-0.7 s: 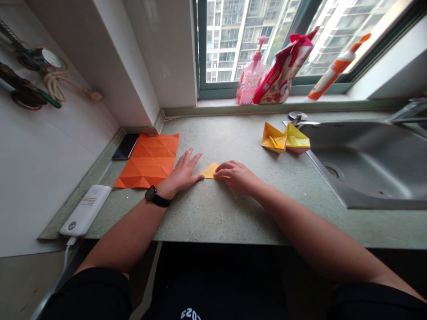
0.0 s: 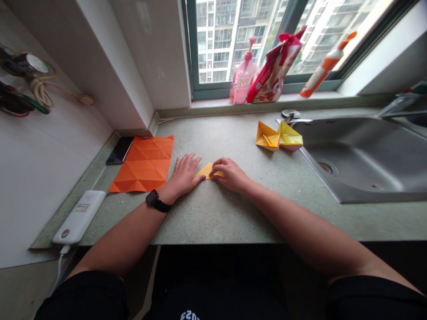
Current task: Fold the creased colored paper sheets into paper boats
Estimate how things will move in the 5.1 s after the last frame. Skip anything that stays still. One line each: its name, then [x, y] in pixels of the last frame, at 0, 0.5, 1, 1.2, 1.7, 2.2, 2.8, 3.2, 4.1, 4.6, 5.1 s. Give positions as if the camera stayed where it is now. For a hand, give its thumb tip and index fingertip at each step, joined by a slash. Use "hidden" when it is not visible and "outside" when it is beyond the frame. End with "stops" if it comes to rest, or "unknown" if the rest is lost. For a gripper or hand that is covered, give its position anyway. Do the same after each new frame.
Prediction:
left hand: [204, 176]/[202, 159] [204, 176]/[202, 160] [208, 179]/[207, 174] [207, 175]/[208, 172] [203, 170]/[208, 168] [203, 165]/[208, 161] [208, 169]/[210, 166] [202, 165]/[206, 161] [205, 166]/[205, 163] [206, 174]/[208, 168] [209, 178]/[214, 173]
right hand: [212, 177]/[210, 176] [226, 172]/[220, 166] [218, 177]/[215, 176] [218, 178]/[213, 173] [216, 173]/[212, 167] [208, 175]/[213, 166] [212, 175]/[211, 161] [218, 167]/[216, 160] [218, 164]/[218, 165] [216, 171]/[211, 167] [214, 174]/[209, 173]

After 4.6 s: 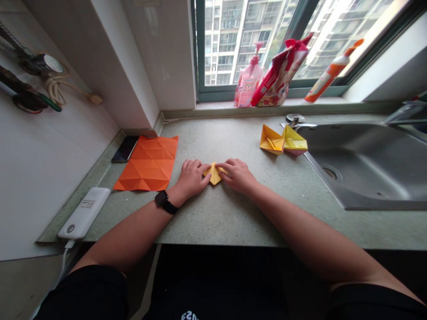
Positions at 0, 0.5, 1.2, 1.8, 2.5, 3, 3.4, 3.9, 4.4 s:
left hand: [210, 175]/[212, 169] [212, 179]/[217, 175] [214, 184]/[216, 172] [213, 183]/[213, 166] [211, 178]/[210, 168] [210, 171]/[210, 173] [213, 172]/[212, 175] [214, 174]/[212, 176] [210, 168]/[206, 170]
right hand: [219, 172]/[214, 168] [217, 175]/[212, 174] [216, 183]/[210, 171] [215, 183]/[211, 167] [221, 175]/[217, 167] [223, 170]/[222, 174] [220, 171]/[219, 173] [219, 173]/[216, 173] [228, 164]/[225, 165]

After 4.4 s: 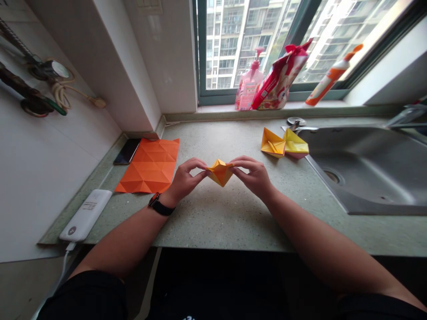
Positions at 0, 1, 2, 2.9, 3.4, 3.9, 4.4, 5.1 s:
yellow folded origami paper: [221, 172] [223, 159] [221, 169] [218, 177] [211, 181] stops
left hand: [211, 171]/[207, 172] [208, 172]/[203, 157] [212, 178]/[212, 165] [212, 173]/[209, 180] [207, 176]/[204, 180] [209, 180]/[217, 171] [212, 195]/[216, 172] unknown
right hand: [229, 168]/[226, 168] [243, 155]/[241, 157] [225, 172]/[225, 171] [226, 167]/[226, 154] [214, 184]/[212, 172] [213, 188]/[212, 172] [214, 192]/[212, 172] [214, 195]/[210, 173]

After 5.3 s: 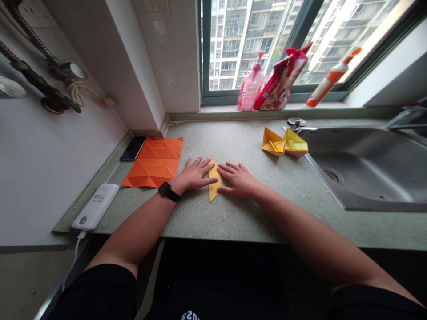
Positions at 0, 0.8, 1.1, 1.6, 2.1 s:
yellow folded origami paper: [215, 180] [215, 181] [215, 181] [213, 176] [218, 173]
left hand: [216, 182]/[215, 165] [213, 176]/[216, 166] [214, 179]/[215, 166] [204, 164]/[208, 162] [216, 176]/[223, 165]
right hand: [216, 188]/[213, 170] [218, 180]/[216, 172] [219, 189]/[215, 170] [223, 176]/[216, 166] [223, 174]/[219, 158]

